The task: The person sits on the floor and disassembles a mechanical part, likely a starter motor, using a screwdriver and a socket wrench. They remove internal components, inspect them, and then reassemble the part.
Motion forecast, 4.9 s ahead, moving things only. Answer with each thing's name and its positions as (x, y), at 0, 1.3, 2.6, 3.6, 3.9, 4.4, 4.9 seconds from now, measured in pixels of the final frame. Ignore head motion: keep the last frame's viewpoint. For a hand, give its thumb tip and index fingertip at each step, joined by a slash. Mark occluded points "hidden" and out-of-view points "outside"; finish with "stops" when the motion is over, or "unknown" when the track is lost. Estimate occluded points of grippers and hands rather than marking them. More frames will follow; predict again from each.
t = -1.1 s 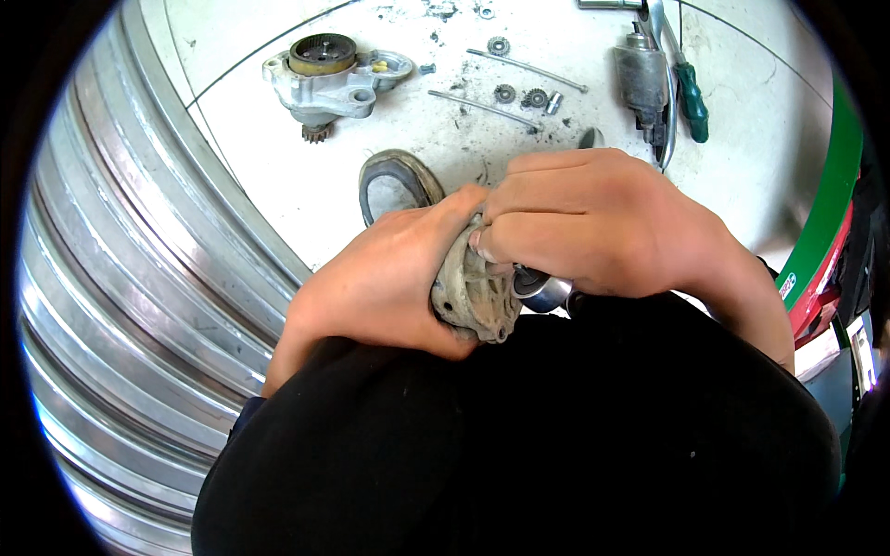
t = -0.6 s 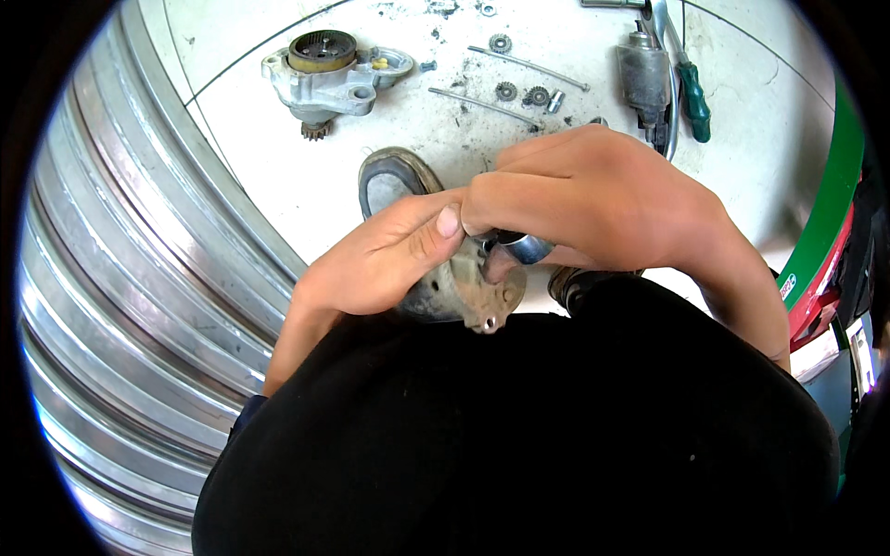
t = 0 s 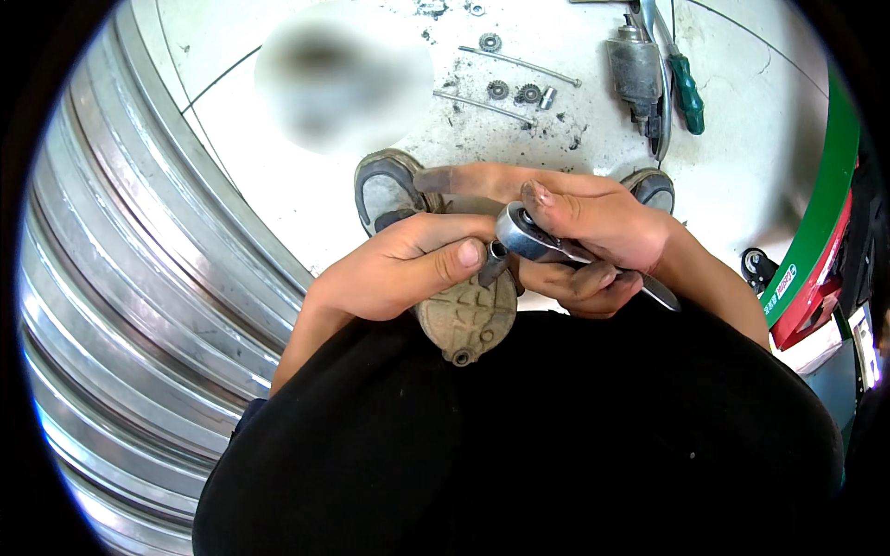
cylindrical starter motor body with ribbed end cap: (466, 311) (455, 253) (458, 246) (477, 259) (478, 235) (462, 228) (451, 192)
chrome ratchet socket wrench: (551, 246) (507, 148) (517, 219) (542, 247) (539, 225) (525, 238) (511, 189)
left hand: (476, 238)/(521, 244) (459, 167)/(489, 181) (476, 282)/(501, 202) (492, 312)/(520, 201) (502, 291)/(503, 172) (482, 291)/(492, 158) (459, 234)/(459, 143)
right hand: (531, 188)/(443, 202) (514, 139)/(504, 146) (501, 242)/(504, 216) (516, 274)/(515, 235) (518, 249)/(520, 216) (527, 245)/(528, 209) (512, 216)/(515, 201)

